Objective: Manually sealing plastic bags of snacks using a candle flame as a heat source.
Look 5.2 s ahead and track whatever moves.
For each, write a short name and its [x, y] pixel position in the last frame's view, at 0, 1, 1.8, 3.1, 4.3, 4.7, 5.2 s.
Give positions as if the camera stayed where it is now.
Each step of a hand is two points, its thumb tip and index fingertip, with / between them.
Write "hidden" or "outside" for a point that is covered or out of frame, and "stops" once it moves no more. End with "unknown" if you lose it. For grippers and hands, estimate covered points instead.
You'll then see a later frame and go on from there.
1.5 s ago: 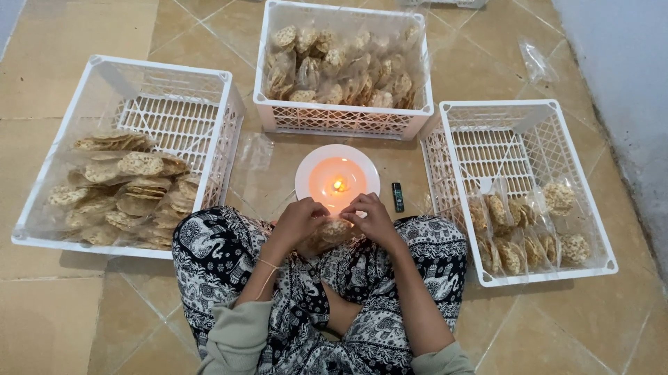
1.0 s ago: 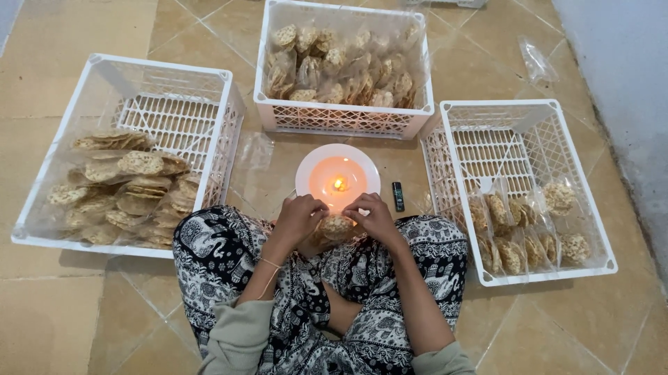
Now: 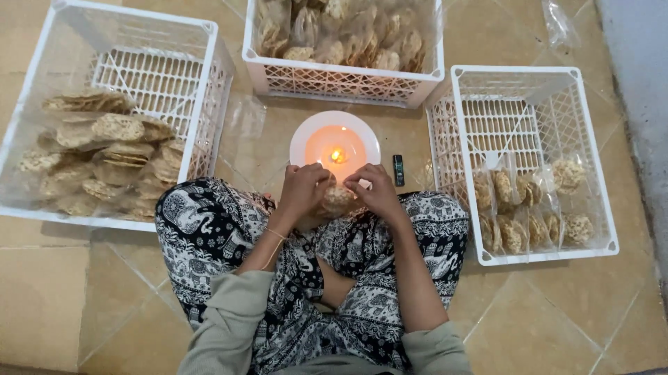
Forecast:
clear plastic bag of round crackers: [333, 203] [327, 197] [327, 193] [327, 191] [328, 194] [326, 195] [322, 195]
left hand: [329, 182]/[329, 185] [319, 174]/[319, 174] [316, 166]/[314, 167] [309, 167]/[311, 171] [310, 167]/[309, 169] [307, 163]/[303, 166] [307, 161]/[303, 163]
right hand: [346, 185]/[347, 182] [340, 176]/[342, 171] [346, 169]/[344, 166] [343, 163]/[340, 166] [343, 167]/[339, 169] [341, 166]/[338, 167] [334, 165]/[332, 165]

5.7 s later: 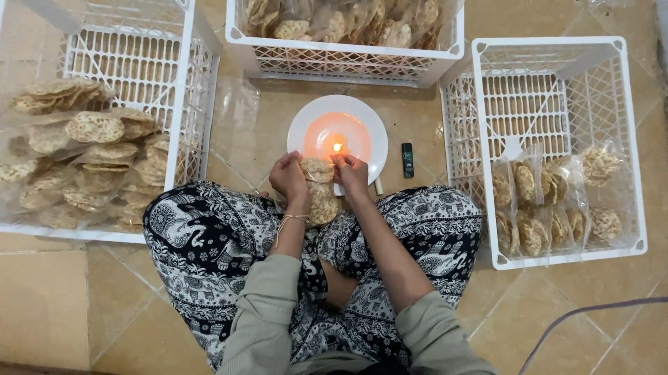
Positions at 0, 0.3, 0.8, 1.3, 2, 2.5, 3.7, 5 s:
clear plastic bag of round crackers: [319, 189] [319, 188] [321, 186] [322, 186] [325, 187] [326, 186] [327, 185] [334, 187]
left hand: [299, 152]/[296, 153] [298, 152]/[294, 153] [299, 150]/[295, 151] [302, 150]/[298, 150] [307, 149]/[303, 151] [309, 149]/[305, 150] [313, 150]/[308, 149] [321, 150]/[319, 150]
right hand: [333, 154]/[330, 156] [330, 151]/[330, 157] [333, 152]/[331, 160] [336, 153]/[333, 159] [344, 155]/[340, 157] [346, 157]/[342, 156] [345, 154]/[342, 157] [356, 159]/[354, 160]

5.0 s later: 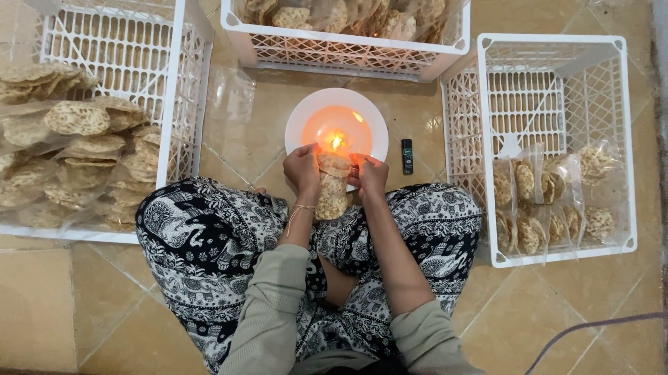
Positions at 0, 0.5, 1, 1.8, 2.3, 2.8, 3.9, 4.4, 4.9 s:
left hand: [320, 146]/[318, 146] [316, 145]/[313, 145] [311, 144]/[306, 143] [314, 149]/[313, 146] [315, 150]/[314, 149] [320, 155]/[318, 153] stops
right hand: [355, 155]/[353, 156] [353, 153]/[351, 154] [348, 150]/[344, 152] [356, 160]/[350, 156] [356, 164]/[356, 161] [373, 162]/[378, 152] [347, 168]/[352, 161] [352, 169]/[358, 158] [351, 173]/[367, 148]

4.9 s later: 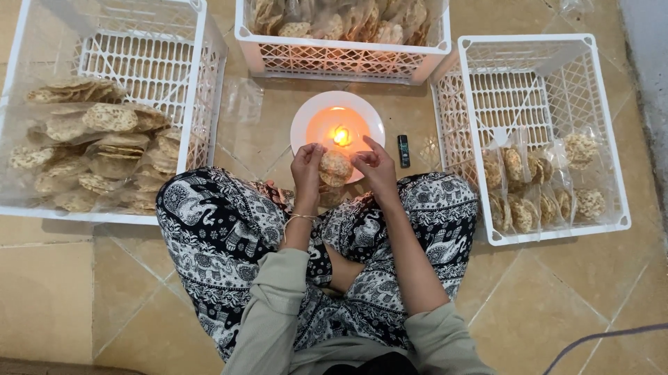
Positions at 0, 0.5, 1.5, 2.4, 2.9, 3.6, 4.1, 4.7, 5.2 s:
right hand: [349, 158]/[363, 137] [346, 157]/[349, 151] [346, 155]/[351, 147] [342, 148]/[344, 146] [339, 149]/[340, 148] [354, 155]/[365, 139] [346, 155]/[346, 145] [351, 154]/[345, 141] [349, 149]/[346, 141]

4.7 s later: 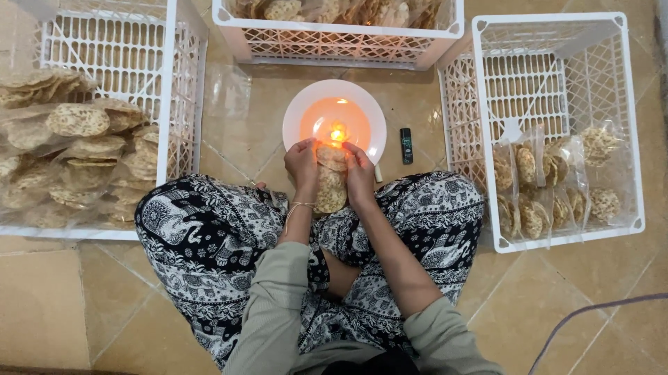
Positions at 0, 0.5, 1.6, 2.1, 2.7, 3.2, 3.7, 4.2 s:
left hand: [316, 140]/[313, 143] [314, 138]/[312, 140] [318, 139]/[318, 140] [320, 138]/[321, 139] [319, 139]/[320, 139] [314, 136]/[314, 139] [324, 136]/[324, 135] [325, 147]/[328, 145]
right hand: [349, 156]/[342, 141] [346, 150]/[343, 140] [353, 151]/[350, 142] [355, 152]/[353, 143] [357, 151]/[354, 141] [353, 148]/[349, 139] [353, 148]/[374, 135] [359, 154]/[361, 148]

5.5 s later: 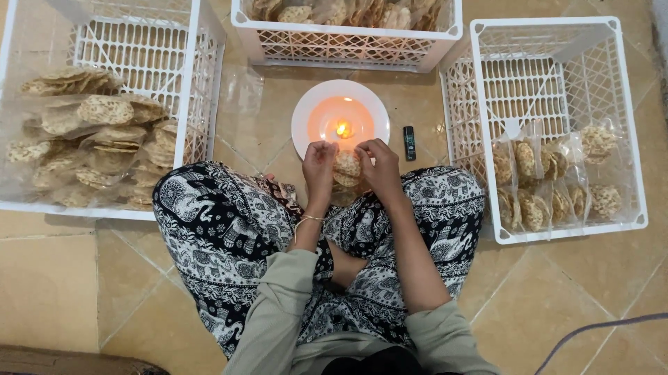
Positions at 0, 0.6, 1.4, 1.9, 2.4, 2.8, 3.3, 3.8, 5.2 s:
right hand: [357, 148]/[356, 152] [358, 144]/[357, 154] [351, 149]/[356, 150] [350, 158]/[358, 141] [356, 153]/[358, 148] [355, 154]/[355, 144] [354, 154]/[357, 131] [355, 154]/[354, 140] [350, 152]/[355, 138]

